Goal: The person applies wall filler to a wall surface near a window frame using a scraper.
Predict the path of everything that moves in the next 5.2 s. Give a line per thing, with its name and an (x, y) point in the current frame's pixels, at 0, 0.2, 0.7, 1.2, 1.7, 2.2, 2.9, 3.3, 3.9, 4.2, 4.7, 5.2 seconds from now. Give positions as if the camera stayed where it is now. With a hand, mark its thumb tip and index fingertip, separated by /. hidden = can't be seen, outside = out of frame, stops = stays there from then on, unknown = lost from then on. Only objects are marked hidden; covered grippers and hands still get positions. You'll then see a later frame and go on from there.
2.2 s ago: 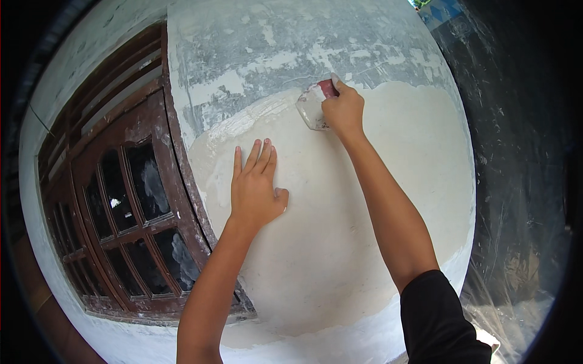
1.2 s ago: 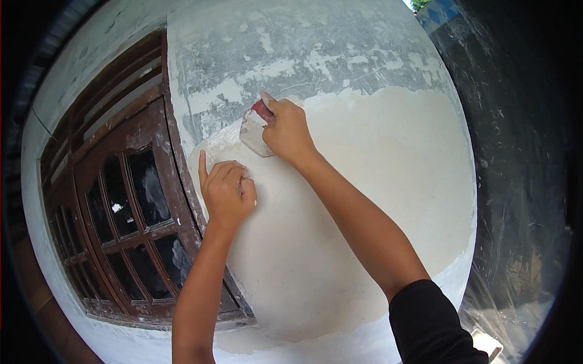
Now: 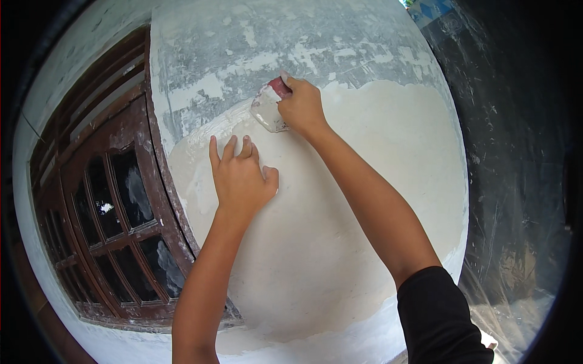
wide scraper with red handle: (271, 103) (314, 83) (282, 105) (319, 79) (277, 97) (318, 84) (313, 89) (297, 93) (354, 135) (387, 180) (414, 268) (440, 321)
right hand: (296, 94)/(294, 69) (324, 86)/(327, 61) (307, 98)/(306, 70) (324, 78)/(327, 56) (303, 90)/(304, 64) (322, 87)/(326, 62) (321, 96)/(331, 71) (318, 95)/(320, 70) (369, 132)/(367, 121) (401, 178)/(397, 168) (423, 267)/(421, 259) (444, 322)/(444, 315)

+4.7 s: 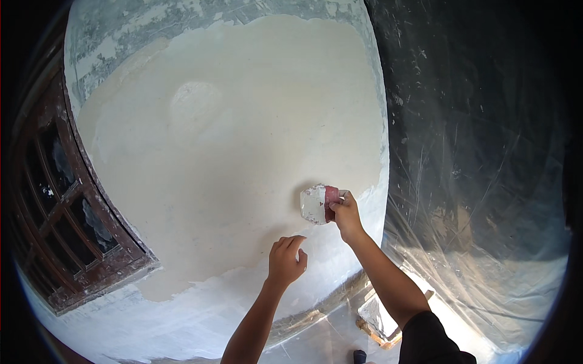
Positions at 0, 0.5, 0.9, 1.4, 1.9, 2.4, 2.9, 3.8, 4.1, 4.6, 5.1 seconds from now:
wide scraper with red handle: (321, 204) (364, 261) (393, 290) (408, 307) (398, 304) (386, 296) (384, 296) (391, 304) (386, 317) (387, 311) (380, 279)
left hand: (299, 252)/(304, 240) (334, 290)/(336, 278) (363, 313)/(363, 300) (372, 334)/(372, 324) (370, 341)/(364, 328) (373, 336)/(358, 335) (376, 337)/(362, 335) (375, 338)/(364, 338) (366, 339)/(358, 339) (358, 330)/(351, 323) (353, 301)/(346, 287)
right hand: (331, 203)/(328, 195) (368, 263)/(368, 256) (398, 291)/(397, 285) (413, 307)/(414, 303) (404, 305)/(403, 299) (390, 295)/(386, 292) (390, 295)/(385, 293) (395, 301)/(394, 296) (393, 314)/(392, 311) (392, 311)/(391, 307) (387, 283)/(383, 274)

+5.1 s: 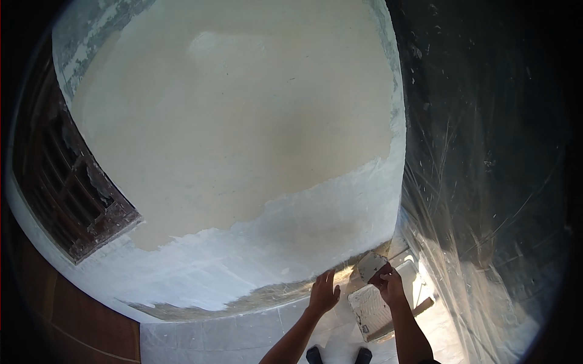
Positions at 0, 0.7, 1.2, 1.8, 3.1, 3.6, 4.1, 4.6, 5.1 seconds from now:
wide scraper with red handle: (375, 269) (341, 173) (329, 135) (305, 97) (343, 70) (305, 98) (337, 88) (297, 100) (331, 130)
left hand: (337, 287)/(333, 269) (274, 198)/(278, 173) (228, 128)/(219, 95) (230, 117)/(197, 89) (261, 144)/(261, 111) (265, 144)/(264, 111) (260, 142)/(264, 109) (253, 142)/(258, 109) (255, 144)/(260, 113)
right hand: (381, 277)/(380, 264) (347, 188)/(347, 172) (334, 149)/(336, 131) (313, 120)/(307, 97) (347, 78)/(348, 53) (328, 96)/(326, 77) (343, 95)/(351, 78) (314, 108)/(323, 95) (334, 132)/(342, 124)

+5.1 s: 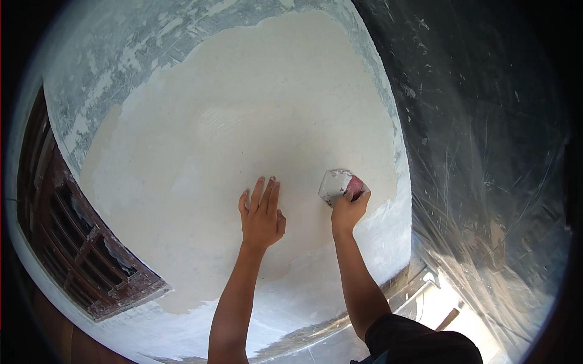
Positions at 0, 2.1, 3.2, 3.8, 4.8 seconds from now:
wide scraper with red handle: (342, 187) (334, 146) (310, 153) (333, 140) (350, 134)
right hand: (345, 188)/(351, 179) (343, 151)/(343, 136) (332, 147)/(329, 133) (342, 143)/(343, 130) (355, 138)/(357, 127)

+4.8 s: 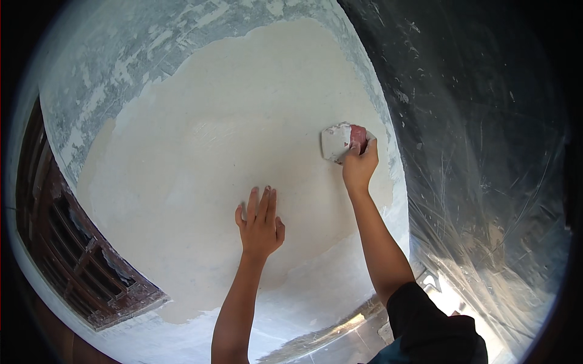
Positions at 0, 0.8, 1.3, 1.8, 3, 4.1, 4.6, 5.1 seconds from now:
wide scraper with red handle: (344, 142) (306, 165) (343, 151) (315, 159) (337, 169) (367, 257) (394, 291) (425, 316)
left hand: (275, 218)/(273, 191) (277, 218)/(274, 191) (277, 214)/(273, 187) (276, 215)/(273, 187) (270, 216)/(273, 186) (330, 277)/(337, 258) (365, 309)/(371, 294) (386, 340)/(391, 326)
right hand: (349, 146)/(351, 135) (331, 161)/(332, 148) (351, 155)/(355, 144) (330, 161)/(332, 149) (346, 173)/(349, 161) (378, 259)/(380, 255) (402, 293)/(404, 289) (431, 317)/(433, 314)

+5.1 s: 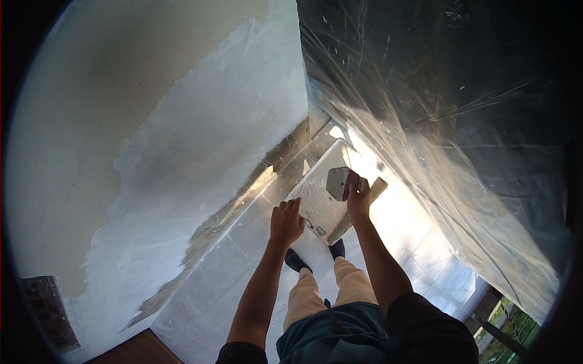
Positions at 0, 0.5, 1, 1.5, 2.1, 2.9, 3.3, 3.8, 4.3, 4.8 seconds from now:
wide scraper with red handle: (343, 183) (352, 200) (341, 188) (334, 184) (337, 181) (341, 190) (339, 200) (328, 211) (278, 185) (193, 180)
left hand: (299, 216)/(300, 197) (317, 235)/(317, 220) (312, 238)/(298, 225) (313, 228)/(302, 227) (313, 229)/(307, 228) (312, 229)/(307, 228) (308, 229)/(306, 226) (290, 228)/(288, 224) (238, 214)/(229, 206) (160, 216)/(144, 205)
right hand: (352, 185)/(353, 181) (359, 200)/(360, 195) (347, 185)/(343, 181) (343, 186)/(336, 178) (343, 179)/(338, 173) (346, 186)/(346, 179) (345, 196)/(346, 190) (333, 209)/(331, 203) (288, 188)/(283, 178) (203, 185)/(194, 170)

